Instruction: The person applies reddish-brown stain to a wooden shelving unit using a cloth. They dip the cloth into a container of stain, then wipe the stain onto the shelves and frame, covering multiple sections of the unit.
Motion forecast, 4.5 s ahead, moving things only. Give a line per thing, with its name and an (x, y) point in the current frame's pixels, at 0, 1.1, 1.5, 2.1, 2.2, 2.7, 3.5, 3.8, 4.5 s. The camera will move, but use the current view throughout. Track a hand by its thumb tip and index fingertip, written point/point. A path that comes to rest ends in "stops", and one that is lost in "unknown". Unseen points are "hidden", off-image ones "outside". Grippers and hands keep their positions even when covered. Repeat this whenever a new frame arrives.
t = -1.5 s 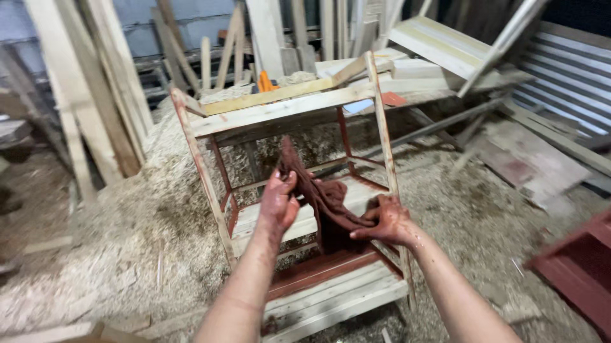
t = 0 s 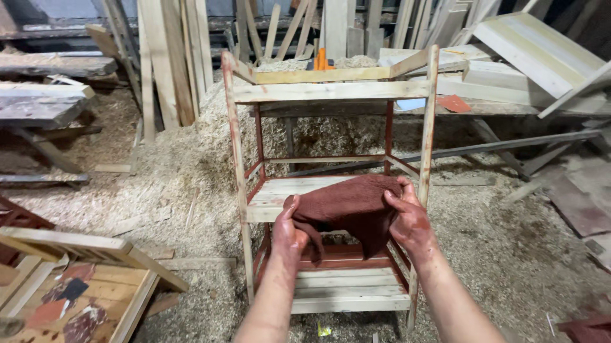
reddish-brown stained cloth: (346, 208) (330, 221) (329, 242) (321, 234) (316, 228) (317, 232) (339, 221) (337, 230) (340, 249)
left hand: (295, 198)/(306, 195) (278, 204)/(281, 188) (306, 230)/(299, 215) (289, 221)/(277, 208) (286, 214)/(275, 206) (282, 207)/(272, 201) (331, 258)/(325, 249) (285, 197)/(301, 204) (308, 227)/(350, 235)
right hand: (390, 194)/(396, 179) (405, 191)/(404, 180) (349, 247)/(359, 220) (355, 221)/(355, 220) (349, 216)/(351, 209) (361, 213)/(347, 215) (334, 213)/(343, 210) (338, 224)/(344, 197) (349, 243)/(363, 224)

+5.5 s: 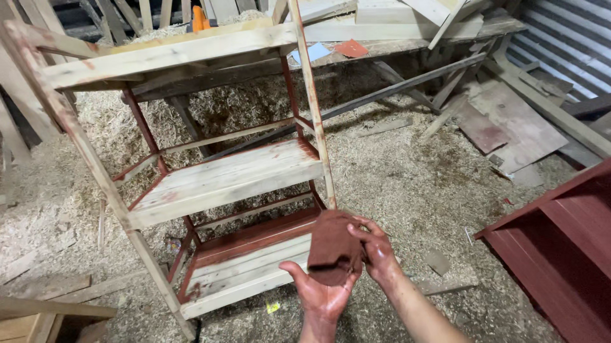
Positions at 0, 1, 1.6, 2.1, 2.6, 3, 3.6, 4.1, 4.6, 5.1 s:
reddish-brown stained cloth: (334, 246) (331, 298) (335, 268) (338, 265) (326, 276) (339, 275) (336, 266) (352, 298) (313, 260) (328, 248)
left hand: (281, 266)/(328, 239) (332, 302)/(330, 291) (341, 269)/(341, 262) (341, 264)/(341, 263) (326, 276)/(326, 265) (335, 271)/(341, 263) (339, 265)/(335, 256) (355, 287)/(352, 286) (305, 259)/(305, 252) (335, 262)/(327, 241)
right hand: (350, 229)/(351, 219) (352, 283)/(357, 283) (343, 263)/(356, 251) (342, 262)/(358, 250) (342, 258)/(355, 248) (343, 258)/(355, 246) (343, 259)/(356, 247) (342, 258)/(355, 246) (337, 243)/(347, 233) (336, 243)/(347, 232)

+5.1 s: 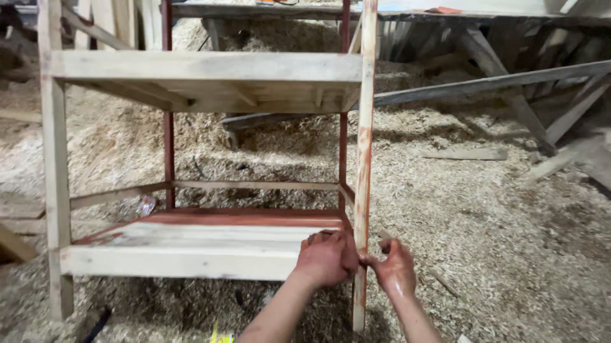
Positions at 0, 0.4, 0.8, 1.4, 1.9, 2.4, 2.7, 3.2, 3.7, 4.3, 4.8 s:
reddish-brown stained cloth: (344, 250) (345, 247) (330, 242) (334, 245) (324, 244) (340, 249) (329, 243) (325, 244) (342, 247) (349, 237) (350, 166)
left hand: (350, 279)/(345, 239) (345, 263)/(340, 249) (353, 267)/(342, 260) (341, 248)/(333, 253) (365, 264)/(360, 262) (352, 270)/(351, 255) (361, 269)/(361, 268) (359, 256)/(357, 260) (358, 245)/(357, 234) (371, 226)/(359, 209) (343, 154)/(348, 142)
right hand: (360, 259)/(384, 248) (362, 259)/(390, 247) (364, 262)/(392, 245) (364, 256)/(392, 247) (369, 259)/(392, 250) (366, 262)/(393, 258) (368, 261)/(394, 255) (368, 261)/(395, 255) (372, 263)/(405, 259) (376, 267)/(407, 225) (367, 265)/(367, 204)

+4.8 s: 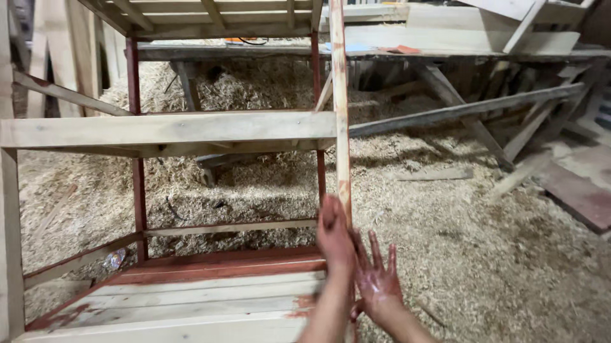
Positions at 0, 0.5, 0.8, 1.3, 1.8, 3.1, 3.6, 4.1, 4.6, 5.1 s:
reddish-brown stained cloth: (330, 214) (334, 143) (328, 137) (310, 161) (337, 200) (327, 247) (320, 263) (322, 275) (355, 288) (342, 255)
left hand: (322, 204)/(326, 189) (360, 137)/(336, 140) (345, 129)/(338, 140) (318, 141)/(316, 135) (342, 211)/(333, 186) (332, 241)/(327, 223) (308, 264)/(313, 252) (327, 263)/(329, 258) (359, 304)/(352, 268) (345, 250)/(349, 244)
right hand: (354, 311)/(349, 247) (353, 316)/(348, 240) (360, 291)/(347, 237) (366, 283)/(347, 236) (352, 317)/(350, 248) (346, 318)/(340, 239) (344, 314)/(346, 241) (370, 268)/(383, 248) (374, 291)/(411, 275) (380, 299)/(379, 250)

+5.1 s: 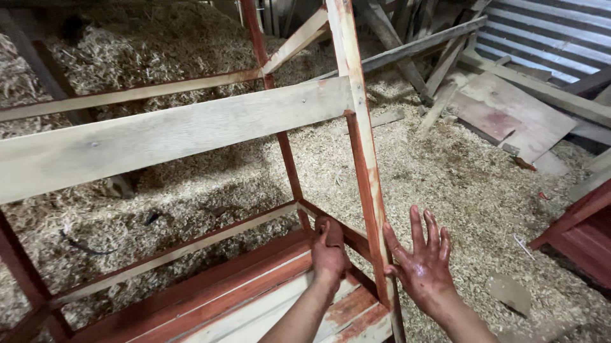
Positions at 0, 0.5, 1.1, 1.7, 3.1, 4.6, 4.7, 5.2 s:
reddish-brown stained cloth: (331, 233) (307, 220) (310, 219) (347, 272) (301, 247) (282, 235) (285, 233) (282, 224)
left hand: (335, 227)/(334, 219) (313, 215)/(315, 213) (323, 214)/(325, 216) (337, 271)/(347, 258) (305, 226)/(302, 220) (257, 244)/(252, 221) stops
right hand: (389, 268)/(380, 221) (388, 276)/(387, 227) (389, 272)/(388, 225) (385, 258)/(379, 213) (309, 214)/(290, 220) (285, 214)/(282, 215) (291, 216)/(289, 216) (288, 203)/(286, 215)

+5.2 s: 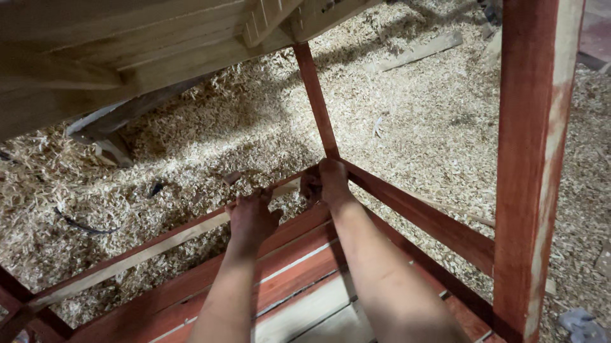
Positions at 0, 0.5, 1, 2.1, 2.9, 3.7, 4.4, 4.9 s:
reddish-brown stained cloth: (311, 185) (319, 172) (322, 170) (307, 166) (284, 176) (314, 219) (334, 219) (330, 230)
left hand: (282, 211)/(272, 185) (281, 212)/(270, 186) (278, 209)/(273, 189) (263, 142)/(303, 141) (246, 126)/(261, 113) (320, 169)/(320, 164) (338, 164)/(334, 165) (345, 183)/(343, 181)
right hand: (319, 157)/(317, 174) (303, 166)/(323, 145) (320, 184)/(323, 160) (311, 158)/(307, 152) (312, 152)/(298, 165) (326, 188)/(320, 174) (343, 192)/(334, 180) (342, 193)/(338, 181)

